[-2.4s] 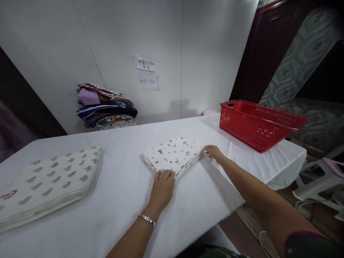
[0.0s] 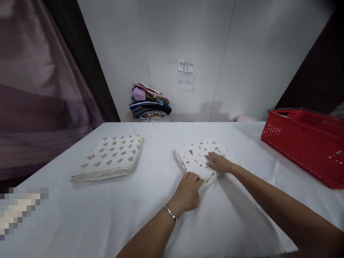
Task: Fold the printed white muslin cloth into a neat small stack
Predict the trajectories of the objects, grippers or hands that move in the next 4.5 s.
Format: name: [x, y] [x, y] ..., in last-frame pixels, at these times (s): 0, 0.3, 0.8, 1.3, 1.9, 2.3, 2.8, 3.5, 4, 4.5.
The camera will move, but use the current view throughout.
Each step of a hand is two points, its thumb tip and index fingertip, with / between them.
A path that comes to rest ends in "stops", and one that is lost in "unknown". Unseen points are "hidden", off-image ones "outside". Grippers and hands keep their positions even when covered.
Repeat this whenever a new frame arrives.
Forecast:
white muslin cloth with small scattered prints: [203, 160] [206, 159] [204, 163] [199, 163] [196, 163] [198, 162] stops
left hand: [196, 193]/[206, 184] [196, 194]/[206, 184] [180, 160]/[175, 157] [176, 150]/[166, 143] [177, 171]/[178, 170] [184, 180]/[185, 177] stops
right hand: [206, 164]/[204, 156] [190, 162]/[189, 153] [217, 148]/[220, 144] [215, 159]/[217, 153] [212, 170]/[208, 168] [206, 178]/[202, 175] [207, 176]/[202, 175] [207, 175]/[202, 176] [206, 179]/[201, 177] [206, 179]/[201, 177]

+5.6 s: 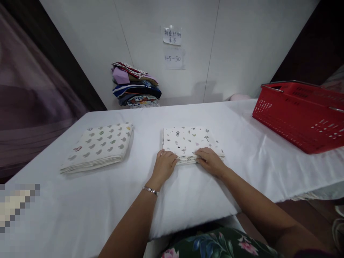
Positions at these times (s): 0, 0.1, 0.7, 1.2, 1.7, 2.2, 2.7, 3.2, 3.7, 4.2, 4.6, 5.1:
white muslin cloth with small scattered prints: [189, 143] [189, 143] [190, 143] [190, 143] [190, 143] [190, 144] [190, 143] [189, 143] [190, 144] [200, 144] [199, 144] [202, 144]
left hand: [177, 159]/[178, 159] [177, 159]/[178, 159] [177, 162]/[184, 163] [183, 162]/[185, 161] [181, 160]/[184, 162] [181, 162]/[184, 163] [182, 162]/[186, 158] [182, 162]/[186, 160] [181, 162]/[186, 160] [190, 170]/[194, 163] [191, 168]/[194, 160] [180, 150]/[180, 150]
right hand: [198, 159]/[193, 155] [198, 158]/[195, 154] [200, 157]/[197, 158] [197, 159]/[194, 159] [198, 158]/[194, 161] [198, 161]/[195, 163] [206, 159]/[199, 154] [224, 154]/[222, 150] [218, 150]/[219, 144] [225, 142]/[227, 132] [221, 139]/[218, 131] [186, 150]/[185, 152]

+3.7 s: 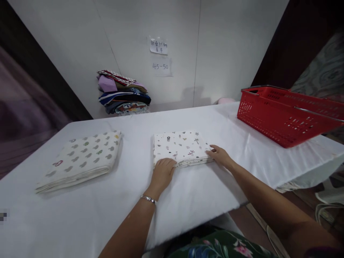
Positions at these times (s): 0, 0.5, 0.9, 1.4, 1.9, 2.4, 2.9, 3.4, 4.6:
white muslin cloth with small scattered prints: [181, 148] [190, 148] [190, 147] [193, 147] stops
left hand: [173, 167]/[177, 164] [181, 173]/[185, 166] [182, 171]/[185, 163] [171, 154]/[171, 155] [172, 153]/[171, 154] [172, 154]/[171, 158] [172, 152]/[172, 156] [170, 153]/[168, 152] unknown
right hand: [208, 151]/[209, 146] [215, 144]/[215, 134] [210, 140]/[207, 134] [177, 155]/[176, 156] [177, 156]/[176, 157] [177, 156]/[174, 155] [176, 157]/[174, 158] [179, 155]/[175, 151] [177, 157]/[172, 153]

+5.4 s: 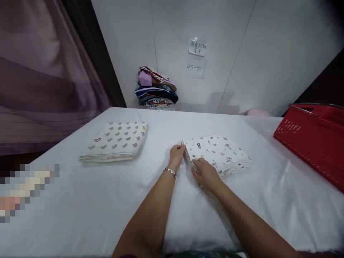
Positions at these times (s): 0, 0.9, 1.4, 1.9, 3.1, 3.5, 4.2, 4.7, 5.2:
left hand: [185, 146]/[185, 149] [189, 154]/[188, 160] [192, 155]/[189, 161] [190, 154]/[186, 156] [191, 156]/[190, 162] [189, 157]/[187, 162] [188, 155]/[189, 156] [183, 146]/[184, 144] [182, 141]/[183, 139]
right hand: [194, 170]/[191, 166] [201, 169]/[194, 163] [203, 171]/[195, 164] [199, 177]/[192, 168] [201, 171]/[196, 162] [202, 171]/[195, 161] [198, 176]/[192, 164] [200, 181]/[192, 167] [199, 179]/[190, 167]

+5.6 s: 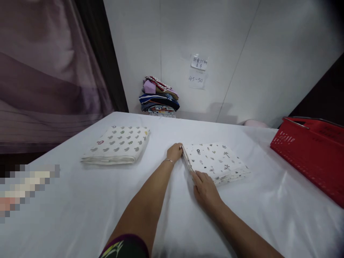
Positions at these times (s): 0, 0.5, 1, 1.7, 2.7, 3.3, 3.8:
left hand: [182, 149]/[183, 145] [189, 163]/[188, 167] [197, 173]/[194, 179] [199, 186]/[196, 181] [198, 185]/[196, 182] [197, 183]/[195, 181] [189, 159]/[181, 155]
right hand: [199, 186]/[190, 173] [201, 187]/[199, 173] [203, 189]/[199, 182] [204, 186]/[199, 183] [203, 188]/[198, 185] [204, 190]/[199, 185] [203, 191]/[196, 180]

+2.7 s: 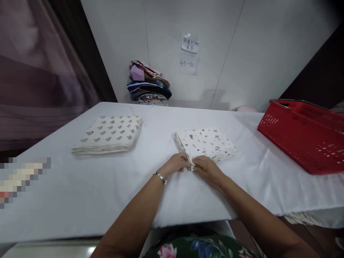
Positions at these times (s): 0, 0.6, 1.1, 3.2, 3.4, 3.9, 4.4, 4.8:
white muslin cloth with small scattered prints: [205, 145] [205, 145] [205, 145] [202, 146] [201, 135] [195, 149] [195, 154] [195, 156]
left hand: [190, 165]/[188, 162] [189, 163]/[187, 162] [182, 144]/[174, 141] [179, 133]/[182, 130] [180, 120]/[184, 115] [173, 158]/[183, 157] [179, 168]/[180, 163] [187, 158]/[185, 153]

